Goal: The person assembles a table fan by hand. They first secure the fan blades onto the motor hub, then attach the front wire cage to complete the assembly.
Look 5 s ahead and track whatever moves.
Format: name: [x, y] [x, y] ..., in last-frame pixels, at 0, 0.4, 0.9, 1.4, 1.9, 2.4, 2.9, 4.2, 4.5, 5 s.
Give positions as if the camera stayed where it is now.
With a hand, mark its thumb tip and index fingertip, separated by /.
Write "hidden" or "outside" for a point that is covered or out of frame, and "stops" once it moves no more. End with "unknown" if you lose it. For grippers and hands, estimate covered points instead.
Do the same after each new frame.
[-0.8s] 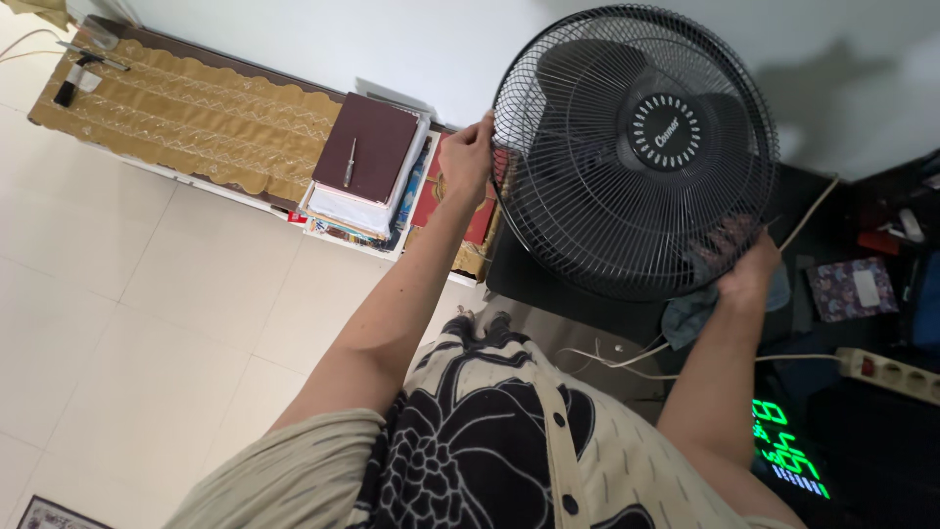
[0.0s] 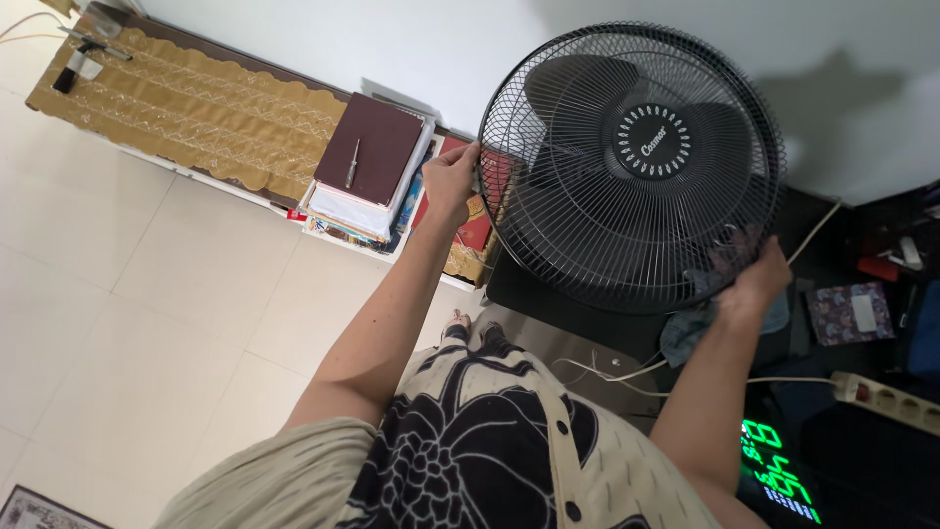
black front wire fan cage: [636, 162] [631, 163] [625, 170] [628, 169] [634, 173] stops
left hand: [475, 143]/[479, 147] [481, 155]/[479, 148] [482, 134]/[473, 130] [486, 134]/[479, 128] [488, 135]/[483, 130] [491, 135]/[486, 130] [487, 148]/[483, 134] [486, 140]/[487, 145] [489, 139]/[490, 139] [493, 138]/[491, 155]
right hand: [775, 239]/[754, 224] [764, 238]/[747, 228] [779, 221]/[754, 207] [768, 218]/[771, 212] [762, 226]/[768, 221] [761, 229]/[776, 221] [753, 241]/[759, 227] [755, 231]/[759, 238] stops

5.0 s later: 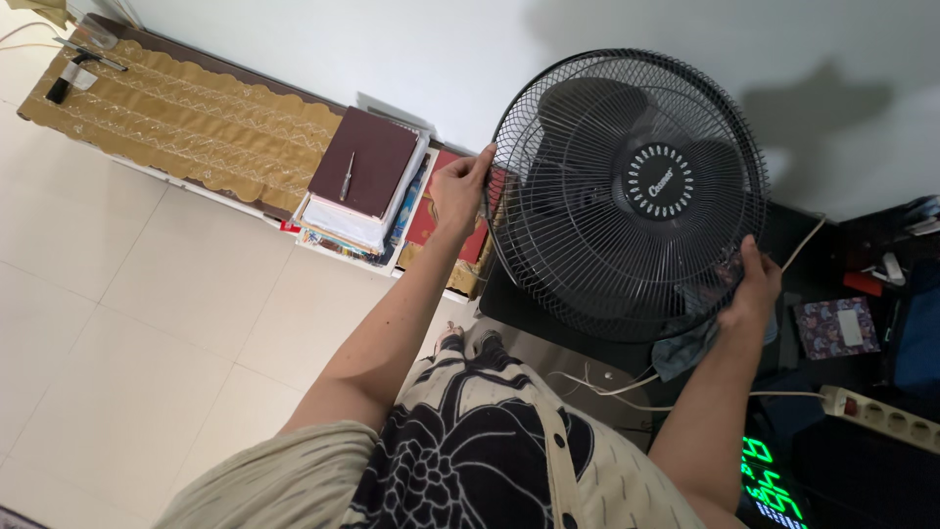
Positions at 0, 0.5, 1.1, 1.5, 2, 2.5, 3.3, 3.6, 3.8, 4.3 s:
black front wire fan cage: [632, 193] [633, 189] [627, 176] [630, 174] [635, 164] [632, 158] [628, 157] [629, 157] [632, 159] [635, 162]
left hand: [492, 151]/[490, 167] [503, 227]/[493, 203] [553, 243]/[511, 193] [559, 241]/[511, 190] [567, 225]/[502, 180] [564, 219]/[500, 180] [519, 202]/[482, 178] [511, 222]/[504, 221] [516, 219]/[508, 216] [517, 221]/[511, 215]
right hand: [748, 240]/[753, 250] [752, 242]/[749, 247] [746, 225]/[746, 236] [759, 261]/[739, 255] [690, 305]/[677, 291] [673, 303]/[665, 290] [678, 304]/[670, 292] [676, 304]/[670, 291] [677, 306]/[670, 291] [673, 312]/[667, 298]

